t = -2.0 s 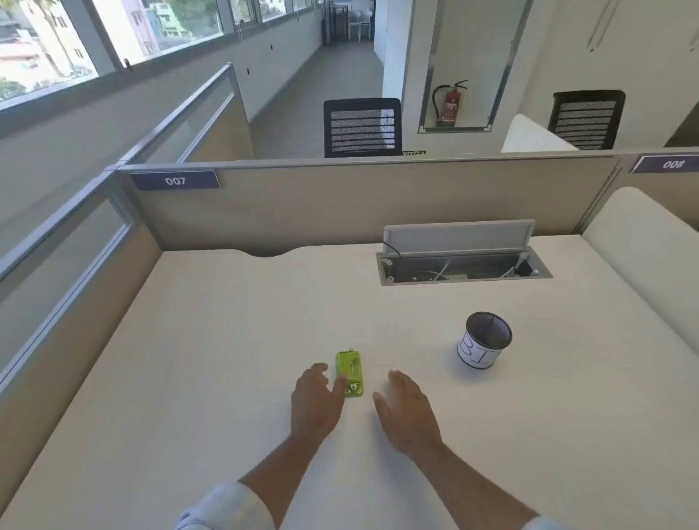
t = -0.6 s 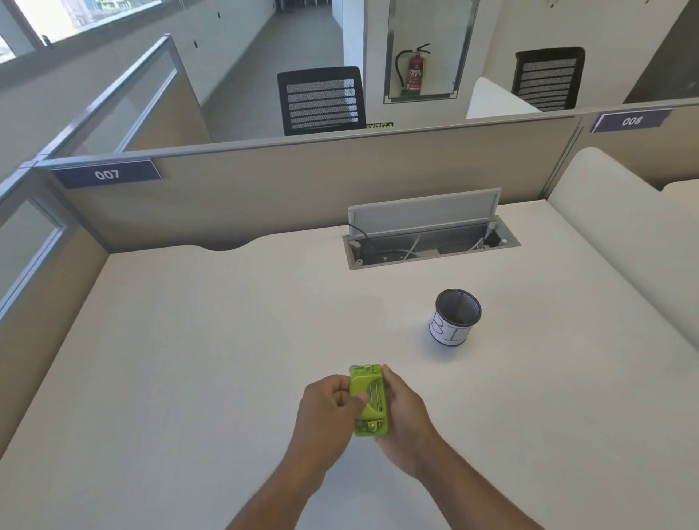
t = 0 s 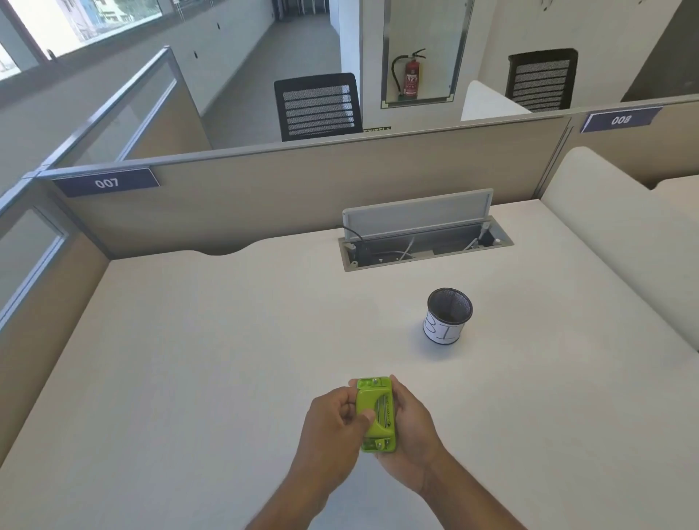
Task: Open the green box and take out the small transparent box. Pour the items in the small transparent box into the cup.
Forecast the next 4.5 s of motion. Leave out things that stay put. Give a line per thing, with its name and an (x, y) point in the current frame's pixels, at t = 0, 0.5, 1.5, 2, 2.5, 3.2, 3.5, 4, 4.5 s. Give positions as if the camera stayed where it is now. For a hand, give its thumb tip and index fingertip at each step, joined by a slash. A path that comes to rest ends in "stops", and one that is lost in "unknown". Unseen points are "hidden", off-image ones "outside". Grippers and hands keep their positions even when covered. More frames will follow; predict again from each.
green plastic box (hole punch): (376, 414) (373, 403) (313, 392) (321, 390) (318, 389) (319, 380) stops
small transparent box: hidden hidden (391, 405) (397, 405) (399, 403) (425, 380) (443, 353) (450, 288) (446, 289)
small white paper bits: hidden hidden (394, 405) (399, 406) (401, 401) (427, 379) (447, 351) (450, 292) (447, 298)
left hand: (365, 414)/(378, 408) (358, 406)/(371, 403) (327, 382)/(319, 379) (331, 379)/(323, 374) (328, 374)/(318, 379) (395, 347)/(402, 358) (424, 329)/(433, 336) (433, 268)/(438, 276) (433, 270)/(433, 274)
right hand: (387, 380)/(349, 390) (391, 377)/(352, 384) (400, 371)/(362, 379) (406, 371)/(368, 378) (411, 364)/(370, 376) (433, 347)/(412, 361) (453, 321)/(432, 333) (486, 284)/(479, 296) (471, 299)/(464, 290)

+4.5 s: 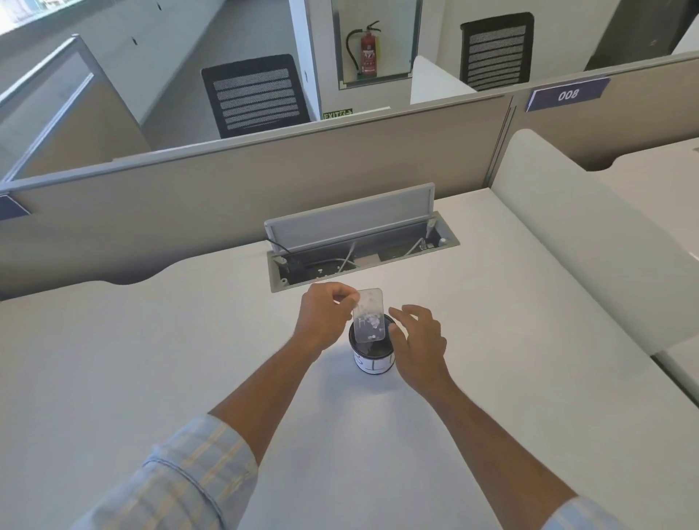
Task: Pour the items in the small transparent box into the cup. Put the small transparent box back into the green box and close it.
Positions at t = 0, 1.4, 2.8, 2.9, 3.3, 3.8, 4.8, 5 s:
green plastic box (hole punch): (220, 442) (220, 442) (220, 442) (220, 442) (220, 442) (220, 442) (204, 446) (190, 439)
small transparent box: (369, 315) (373, 328) (347, 308) (339, 308) (310, 360) (259, 435) (277, 445) (272, 446)
left hand: (353, 294)/(355, 297) (352, 326)/(355, 321) (321, 314)/(323, 311) (308, 313)/(313, 312) (275, 349)/(282, 350) (191, 406)/(193, 398) (213, 482)/(202, 412) (200, 479)/(188, 405)
right hand: (396, 326)/(390, 313) (382, 349)/(397, 313) (383, 346)/(399, 310) (386, 341)/(397, 307) (346, 342)/(324, 341) (267, 409)/(235, 419) (283, 423)/(254, 430) (279, 422)/(252, 430)

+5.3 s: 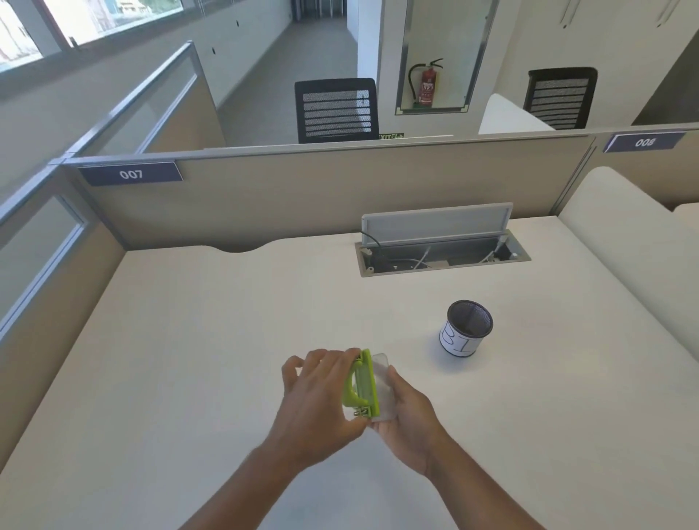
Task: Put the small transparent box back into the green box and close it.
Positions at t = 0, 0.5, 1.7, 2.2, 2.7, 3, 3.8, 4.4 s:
green plastic box (hole punch): (362, 385) (372, 383) (342, 379) (341, 377) (353, 394) (355, 398) (351, 398) (384, 380)
left hand: (367, 416)/(359, 354) (370, 406)/(369, 350) (322, 375)/(338, 378) (334, 383)/(332, 367) (347, 397)/(346, 380) (350, 394)/(351, 373) (346, 401)/(351, 379) (327, 395)/(308, 359)
right hand: (384, 368)/(354, 368) (380, 362)/(350, 364) (367, 386)/(349, 399) (363, 396)/(353, 405) (368, 386)/(359, 394) (367, 389)/(360, 398) (347, 398)/(365, 403) (378, 381)/(393, 387)

